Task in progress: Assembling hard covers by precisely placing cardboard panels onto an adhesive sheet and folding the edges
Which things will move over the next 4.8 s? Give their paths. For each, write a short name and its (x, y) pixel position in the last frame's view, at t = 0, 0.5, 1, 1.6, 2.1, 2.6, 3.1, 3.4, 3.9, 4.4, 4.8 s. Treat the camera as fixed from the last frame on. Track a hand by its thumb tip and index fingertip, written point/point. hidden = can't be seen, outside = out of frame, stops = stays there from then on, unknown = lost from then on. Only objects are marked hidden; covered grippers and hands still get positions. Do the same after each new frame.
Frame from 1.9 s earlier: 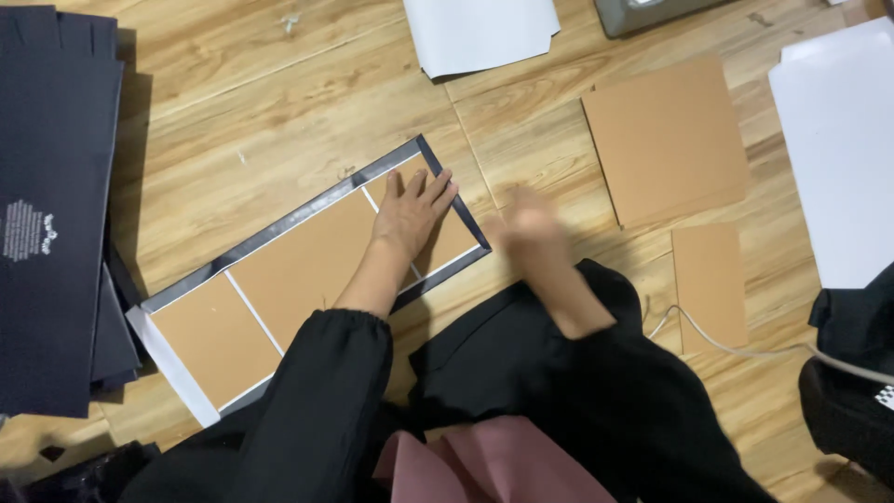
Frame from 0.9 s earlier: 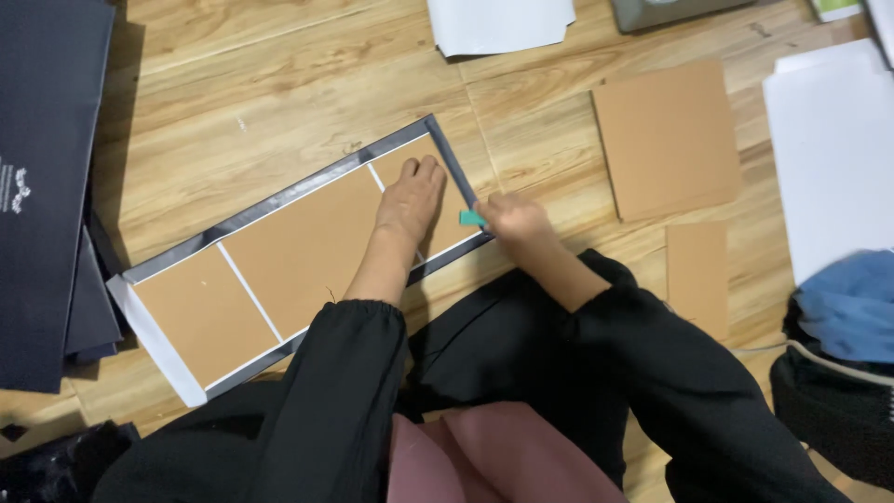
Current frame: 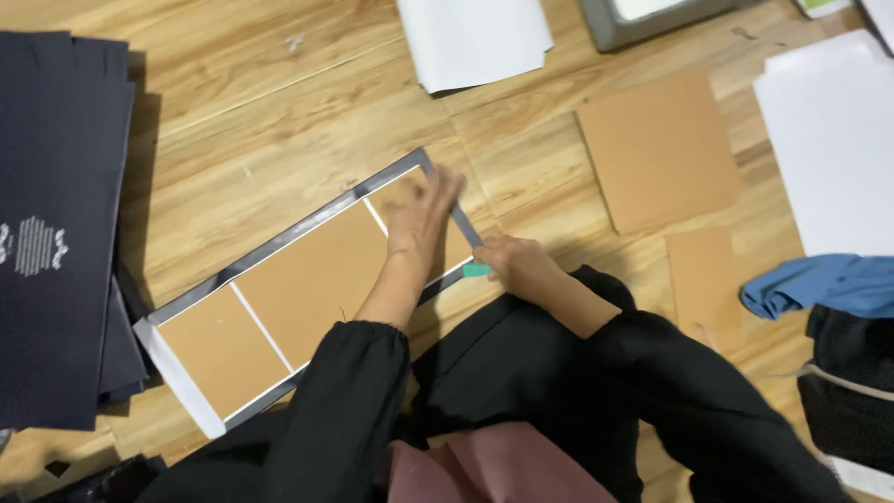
navy hard cover with cardboard panels: (321, 286) (363, 287) (225, 177) (322, 280) (326, 287) (327, 284) (326, 287) (330, 284) (327, 286) (326, 288) (345, 288)
small green creasing tool: (478, 270) (583, 202) (580, 218) (580, 218) (563, 206) (454, 184) (487, 275) (473, 187) (477, 255) (511, 236) (503, 270)
left hand: (429, 221)/(458, 179) (394, 197)/(406, 178) outside (390, 257)/(412, 216) (407, 270)/(448, 201) (412, 270)/(440, 200) (410, 271)/(438, 202) (411, 268)/(438, 203) (421, 268)/(414, 206) (341, 309)/(278, 243) (349, 256)/(328, 206)
right hand: (491, 277)/(483, 256) (544, 197)/(548, 182) (594, 176)/(506, 176) (469, 252)/(466, 211) (561, 207)/(569, 197) (456, 199)/(458, 180) (495, 286)/(495, 271) (467, 209)/(472, 189) (480, 261)/(478, 244) (507, 250)/(515, 217) (488, 264)/(500, 245)

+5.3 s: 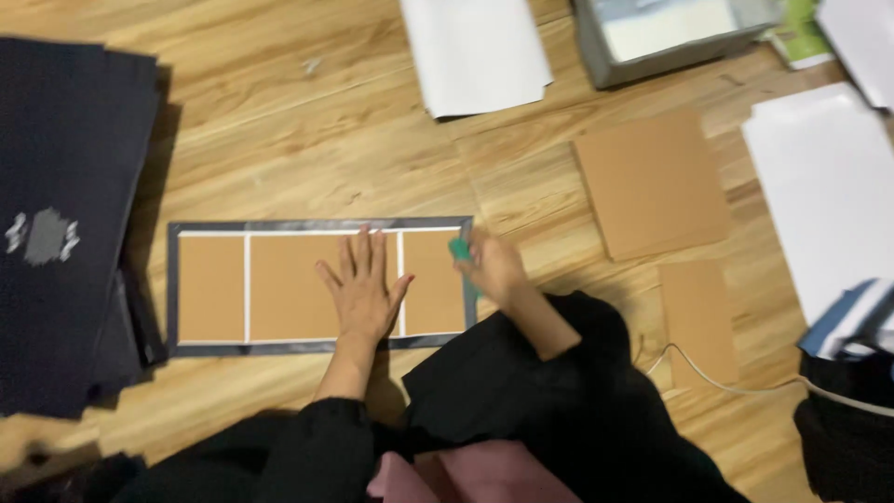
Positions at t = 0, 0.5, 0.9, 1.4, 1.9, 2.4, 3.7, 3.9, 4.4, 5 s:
navy hard cover with cardboard panels: (321, 286) (331, 282) (338, 282) (331, 203) (319, 242) (333, 247) (171, 192) (142, 187) (67, 175) (67, 175)
small green creasing tool: (460, 250) (394, 236) (531, 235) (550, 208) (408, 163) (349, 180) (465, 214) stops
glossy white adhesive sheet: (475, 53) (475, 53) (475, 53) (475, 53) (475, 53) (475, 53) (475, 53) (475, 53) outside (211, 220)
left hand: (410, 274)/(380, 235) (399, 283)/(365, 235) (347, 298)/(336, 220) (310, 183)/(295, 163) (326, 264)/(293, 227) (329, 269)/(298, 231) (121, 139)/(72, 103) (40, 158)/outside (302, 285)/(317, 272) (62, 403)/(172, 337)
right hand: (457, 267)/(462, 247) (406, 246)/(405, 238) (525, 244)/(538, 227) (548, 196)/(559, 185) (402, 174)/(411, 156) (353, 192)/(352, 178) (500, 183)/(508, 195) (472, 111)/(464, 123) (473, 2)/outside (497, 87)/(488, 19)

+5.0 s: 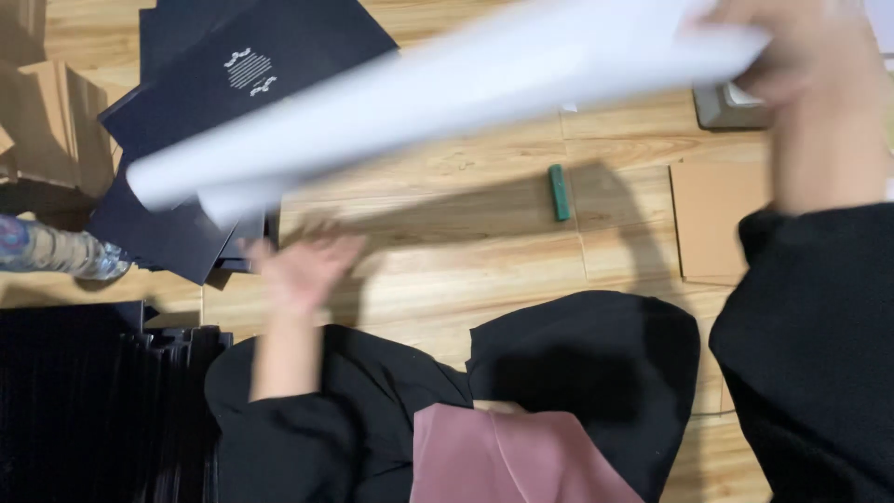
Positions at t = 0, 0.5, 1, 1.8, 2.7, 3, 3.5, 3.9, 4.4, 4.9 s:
small green creasing tool: (559, 193) (559, 193) (559, 193) (559, 193) (574, 218) (641, 259) (655, 260) (665, 261) stops
glossy white adhesive sheet: (454, 98) (496, 205) (506, 153) (463, 151) (477, 161) (478, 154) (474, 179) (480, 219) (489, 211) (483, 231)
left hand: (239, 239)/(310, 225) (316, 250)/(311, 268) (287, 242)/(265, 172) (369, 205)/(342, 177) (368, 232)/(352, 232) (367, 217)/(360, 217) (359, 242)/(347, 247) (366, 272)/(351, 271) (365, 260)/(339, 243) (380, 300)/(340, 278)
right hand: (672, 64)/(676, 13) (621, 160)/(616, 126) (709, 158)/(690, 72) (593, 163)/(603, 146) (571, 227)/(584, 223) (621, 210)/(647, 205) (599, 206)/(620, 195) (605, 249)/(625, 237) (629, 221)/(639, 221) (594, 285)/(629, 241)

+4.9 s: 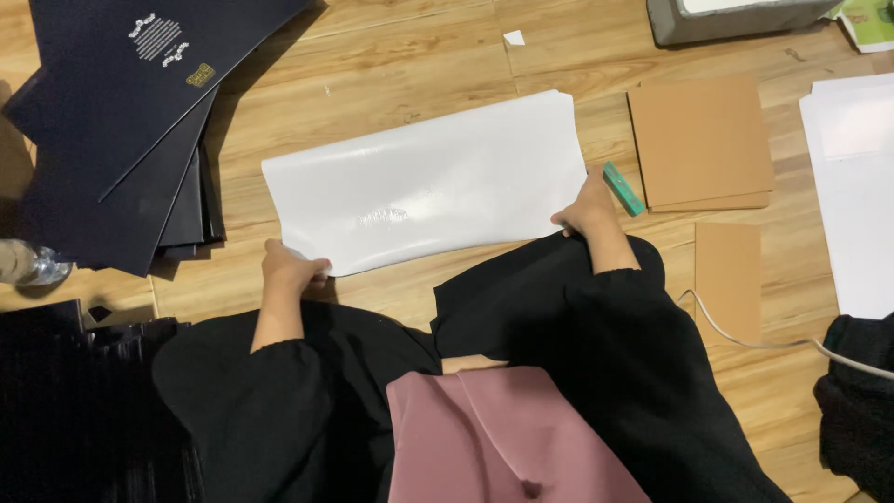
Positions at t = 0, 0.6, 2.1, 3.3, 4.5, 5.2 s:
glossy white adhesive sheet: (427, 182) (430, 195) (423, 156) (426, 148) (435, 149) (427, 151)
left hand: (332, 267)/(289, 251) (386, 220)/(381, 168) (424, 223)/(424, 173) (294, 124)/(271, 77) (348, 129)/(351, 93) (399, 186)/(395, 126)
right hand: (549, 224)/(581, 174) (563, 230)/(583, 182) (550, 65)/(550, 60) (448, 207)/(406, 181) (447, 207)/(399, 164) (490, 162)/(493, 153)

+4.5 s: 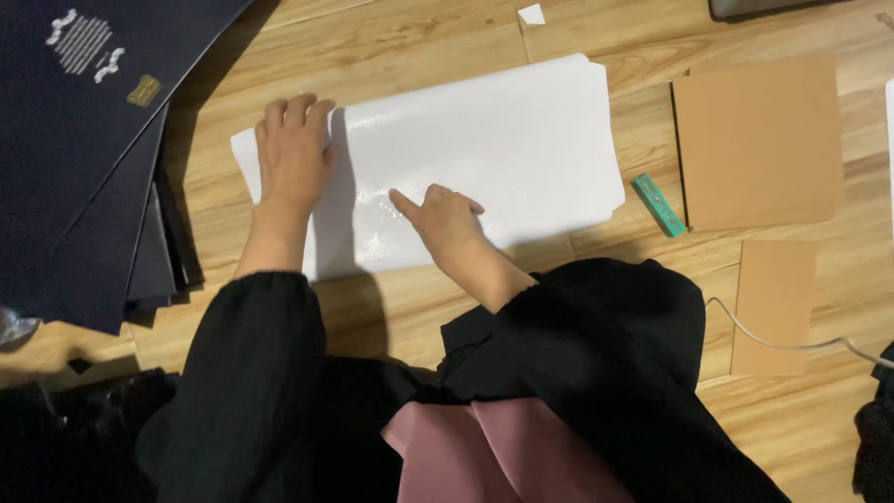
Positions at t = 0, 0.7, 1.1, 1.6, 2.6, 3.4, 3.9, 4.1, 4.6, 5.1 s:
square brown cardboard panel: (757, 142) (757, 142) (755, 138) (817, 98) (424, 164) (425, 154) (434, 187) (425, 160) (420, 165) (420, 166)
left hand: (327, 152)/(327, 109) (393, 210)/(385, 139) (385, 206)/(387, 166) (391, 186)/(398, 178) (360, 226)/(348, 205) (303, 165)/(312, 129) (323, 212)/(323, 187) (338, 211)/(327, 183) (350, 222)/(341, 202) (355, 226)/(343, 205)
right hand: (450, 239)/(392, 190) (500, 196)/(504, 181) (669, 162)/(723, 151) outside (505, 170)/(511, 141) (538, 171)/(564, 113) (518, 211)/(524, 173) (515, 159)/(521, 147) (502, 180)/(508, 148) (505, 181)/(508, 149)

